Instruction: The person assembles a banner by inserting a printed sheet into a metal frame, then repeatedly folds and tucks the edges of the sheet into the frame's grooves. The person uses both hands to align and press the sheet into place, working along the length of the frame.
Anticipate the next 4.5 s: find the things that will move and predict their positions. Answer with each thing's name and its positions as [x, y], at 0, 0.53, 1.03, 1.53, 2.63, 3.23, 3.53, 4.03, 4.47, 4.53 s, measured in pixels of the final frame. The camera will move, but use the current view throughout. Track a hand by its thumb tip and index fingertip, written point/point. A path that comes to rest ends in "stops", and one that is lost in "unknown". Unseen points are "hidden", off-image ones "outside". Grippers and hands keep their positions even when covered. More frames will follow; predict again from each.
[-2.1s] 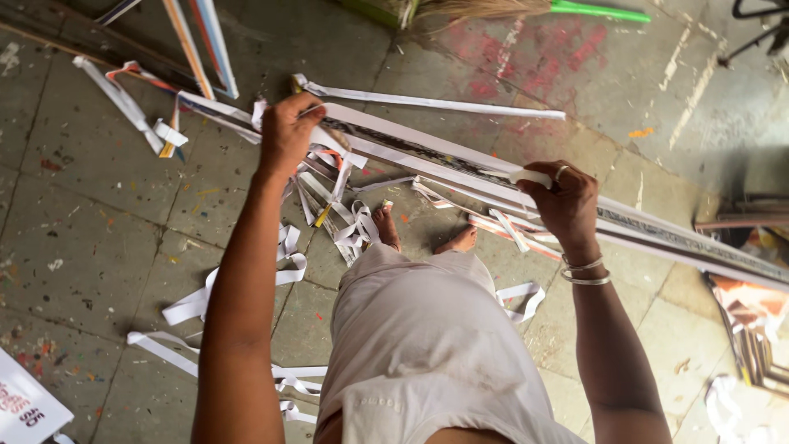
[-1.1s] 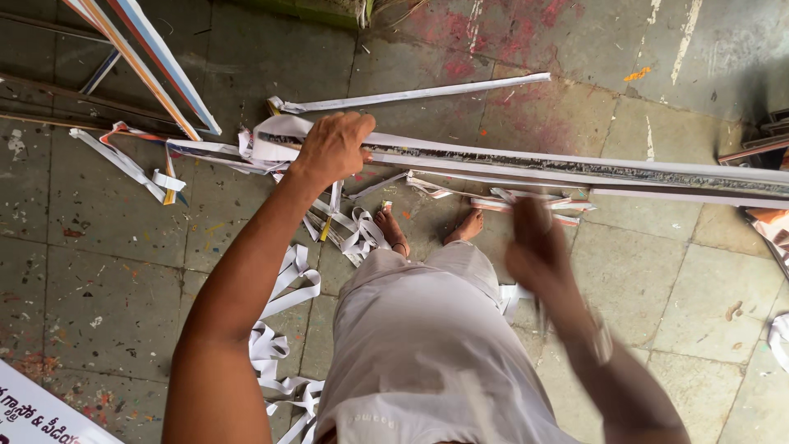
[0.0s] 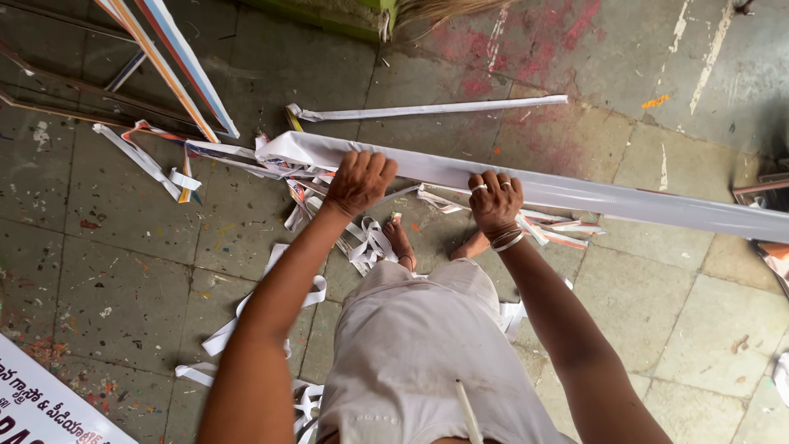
white printed banner on a metal frame: [524, 191] [526, 201] [539, 208] [532, 207] [536, 214] [522, 221] [516, 217] [507, 217] stops
left hand: [388, 167]/[383, 169] [405, 131]/[388, 137] [452, 167]/[432, 179] [463, 166]/[450, 157] [409, 149]/[381, 141] [390, 162]/[371, 164] [373, 138]/[362, 143] [399, 147]/[369, 154] [420, 159]/[396, 164] [417, 158]/[394, 162]
right hand: [477, 186]/[475, 182] [472, 192]/[468, 193] [465, 206]/[481, 205] [474, 142]/[478, 143] [435, 189]/[444, 131] [424, 205]/[419, 163] [417, 199]/[423, 160] [408, 202]/[428, 178] [404, 202]/[417, 170] [401, 201]/[415, 166]

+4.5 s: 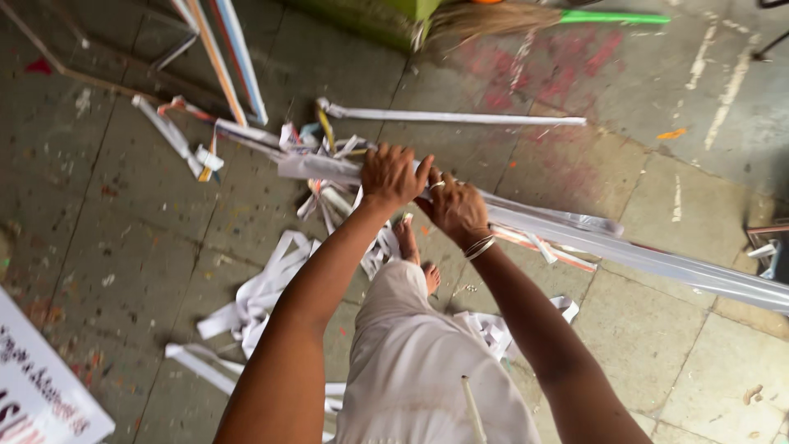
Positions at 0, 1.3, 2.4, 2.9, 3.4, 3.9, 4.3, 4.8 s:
white printed banner on a metal frame: [518, 222] [539, 216] [537, 215] [542, 216] [550, 217] [542, 210] [540, 215] [518, 205]
left hand: [434, 159]/[411, 162] [422, 153]/[405, 153] [437, 148]/[414, 155] [436, 146]/[418, 154] [430, 137]/[412, 146] [426, 131]/[403, 131] [406, 119]/[386, 139] [413, 127]/[398, 108]
right hand: [413, 198]/[431, 164] [407, 181]/[424, 154] [416, 182]/[432, 160] [414, 182]/[439, 144] [462, 140]/[479, 116] [488, 123]/[500, 132] [481, 135]/[491, 140] [425, 106]/[424, 94]

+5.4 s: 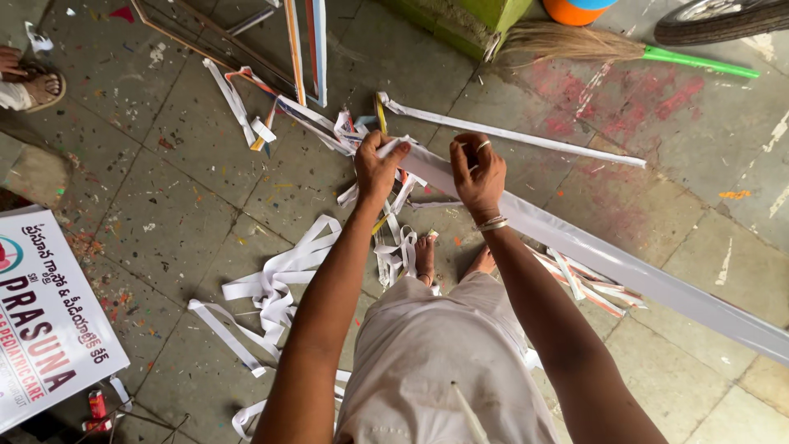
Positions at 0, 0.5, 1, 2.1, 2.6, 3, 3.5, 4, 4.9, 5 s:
white printed banner on a metal frame: [561, 237] [570, 241] [582, 233] [587, 235] [566, 213] [540, 197] [546, 205] [535, 202] [537, 205] [540, 208]
small white glue bottle with nozzle: [472, 421] [478, 403] [469, 177] [544, 194] [590, 221] [684, 323] [730, 367] outside outside outside
left hand: [409, 139]/[395, 146] [407, 145]/[393, 151] [406, 156]/[410, 131] [407, 139]/[392, 104] [493, 165]/[503, 113] [568, 187]/[595, 158] [629, 229]/[635, 229] [646, 222]/[636, 223] [620, 209]/[599, 209] [638, 229]/[611, 217]
right hand: [455, 141]/[459, 139] [471, 365]/[458, 354] [467, 175]/[469, 165] [530, 195]/[548, 185] [554, 218]/[561, 207] [641, 309]/[650, 302] [690, 354]/[694, 349] [728, 286]/[736, 281] outside outside

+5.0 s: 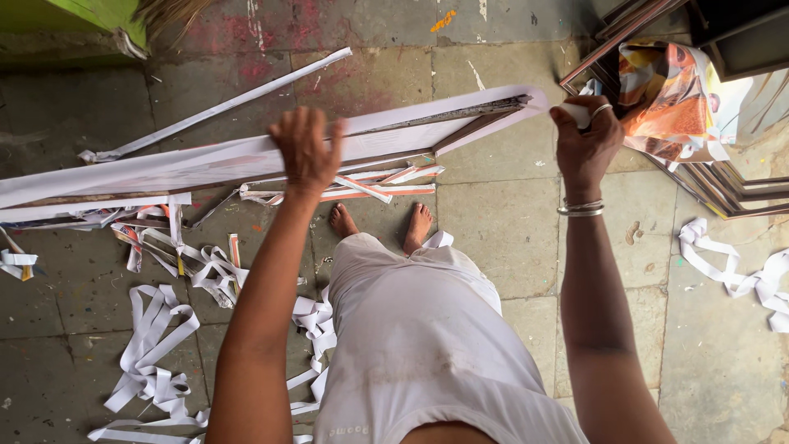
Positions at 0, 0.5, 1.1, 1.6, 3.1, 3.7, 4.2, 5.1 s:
white printed banner on a metal frame: [253, 165] [248, 162] [250, 170] [249, 174] [251, 179] [254, 177] [251, 182] [245, 193]
small white glue bottle with nozzle: [574, 116] [549, 52] [461, 93] [469, 100] [451, 86] [460, 83] [488, 84] [470, 99]
left hand: [350, 120]/[328, 123] [400, 127]/[402, 128] [401, 150]/[395, 155] [389, 108]/[378, 118] [430, 118]/[411, 127] [429, 114]/[409, 125] [417, 116]/[391, 125] [420, 151]/[414, 122]
right hand: [553, 109]/[571, 107] [528, 61]/[551, 31] [450, 92]/[461, 75] [458, 98]/[472, 83] [438, 89]/[460, 71] [449, 78]/[468, 63] [475, 78]/[494, 65] [457, 95]/[476, 87]

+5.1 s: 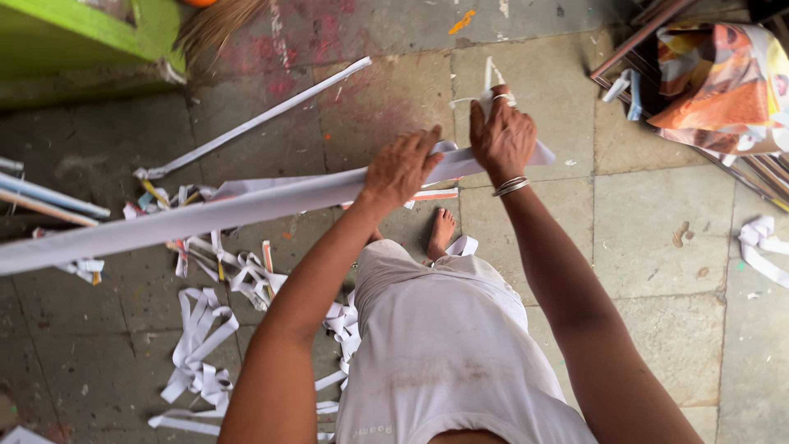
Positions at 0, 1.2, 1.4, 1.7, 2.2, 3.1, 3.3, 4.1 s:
white printed banner on a metal frame: [271, 205] [268, 194] [273, 192] [287, 189] [290, 187] [194, 180] [153, 176] [359, 97]
small white glue bottle with nozzle: [488, 102] [482, 96] [483, 99] [508, 87] [505, 91] [432, 101] [419, 86] hidden
left hand: [438, 157]/[433, 128] [460, 156]/[460, 121] [456, 144]/[463, 113] [464, 141]/[469, 120] [468, 140]/[472, 134] [81, 162]/[12, 127] outside [135, 102]/[136, 91]
right hand: [475, 99]/[494, 89] [468, 98]/[484, 90] [469, 104]/[481, 93] [490, 96]/[498, 80] [494, 88]/[509, 85] [417, 106]/[412, 80] [405, 82]/[409, 81] outside

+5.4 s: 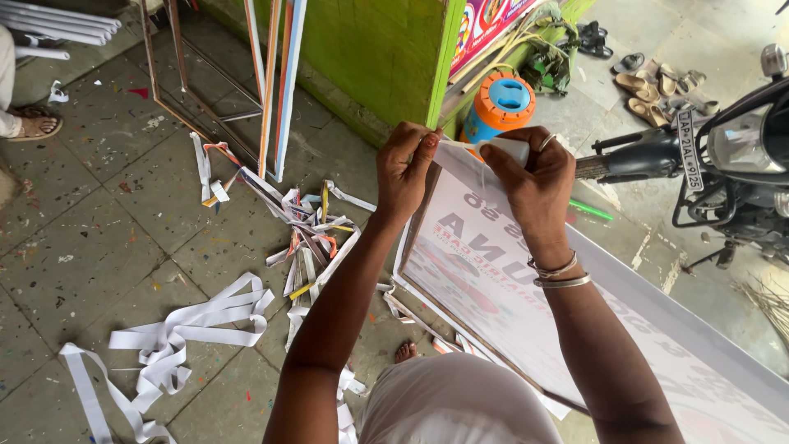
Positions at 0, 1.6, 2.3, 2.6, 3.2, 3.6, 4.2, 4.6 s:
white printed banner on a metal frame: [530, 290] [514, 285] [421, 176] [391, 163] [491, 308] [502, 322] [491, 317] [495, 318]
small white glue bottle with nozzle: [508, 152] outside [595, 358] [623, 316] [545, 307] [556, 323] [602, 386] [639, 436]
left hand: [436, 135]/[438, 141] [594, 321]/[646, 290] unknown
right hand: [488, 149]/[498, 144] outside [572, 348]/[579, 345] [598, 300]/[602, 303] [519, 297]/[537, 304] [532, 315]/[543, 319] [486, 357]/[493, 319] [621, 419]/[639, 412]

